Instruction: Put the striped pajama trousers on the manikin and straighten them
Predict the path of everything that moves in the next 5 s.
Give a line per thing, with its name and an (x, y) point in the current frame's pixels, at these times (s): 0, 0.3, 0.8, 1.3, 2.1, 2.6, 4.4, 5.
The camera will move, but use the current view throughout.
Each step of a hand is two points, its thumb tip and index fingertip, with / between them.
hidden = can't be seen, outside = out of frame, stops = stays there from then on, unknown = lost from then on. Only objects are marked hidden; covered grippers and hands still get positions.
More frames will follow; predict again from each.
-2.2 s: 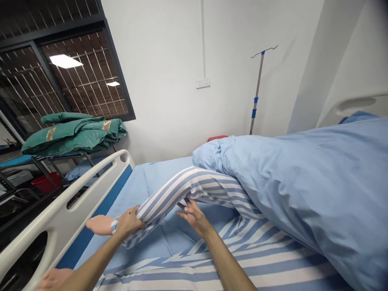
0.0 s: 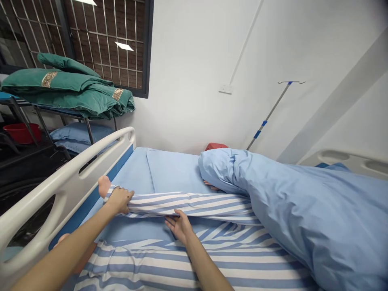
manikin leg in striped pajama trousers: (181, 205) (177, 207) (181, 219) stops
manikin leg in striped pajama trousers: (179, 267) (179, 267) (179, 267) (179, 267) (179, 267) (179, 267) hidden (184, 252)
left hand: (127, 207)/(132, 196) (126, 214)/(131, 203) (142, 270)/(145, 238) (124, 285)/(134, 250) outside/(127, 252) (112, 288)/(122, 249) unknown
right hand: (175, 209)/(174, 210) (171, 214)/(171, 215) (176, 245)/(176, 232) (200, 265)/(197, 262) (203, 264)/(201, 263) (203, 264)/(201, 263) outside outside

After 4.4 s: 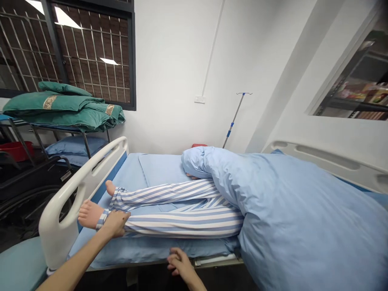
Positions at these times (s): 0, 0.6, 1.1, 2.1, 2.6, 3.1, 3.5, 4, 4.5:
manikin leg in striped pajama trousers: hidden (171, 217) (193, 198) (196, 192) (195, 193) (183, 208) (170, 229) (168, 230) (185, 207)
right hand: (169, 258)/(169, 251) (177, 231)/(177, 229) (201, 204)/(198, 203) (202, 191)/(199, 194) (200, 195)/(196, 197) (187, 214)/(183, 214) (176, 231)/(171, 229) (175, 234)/(171, 234) (195, 223)/(192, 220)

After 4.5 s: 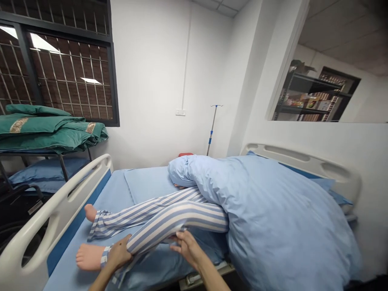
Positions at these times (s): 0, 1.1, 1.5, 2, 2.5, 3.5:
manikin leg in striped pajama trousers: (173, 220) (172, 228) (164, 251) (163, 251) (176, 215) (174, 219)
right hand: (180, 233)/(177, 231) (173, 236)/(177, 235) (164, 258)/(164, 258) (164, 257)/(164, 256) (184, 229)/(182, 225) (180, 230)/(181, 229)

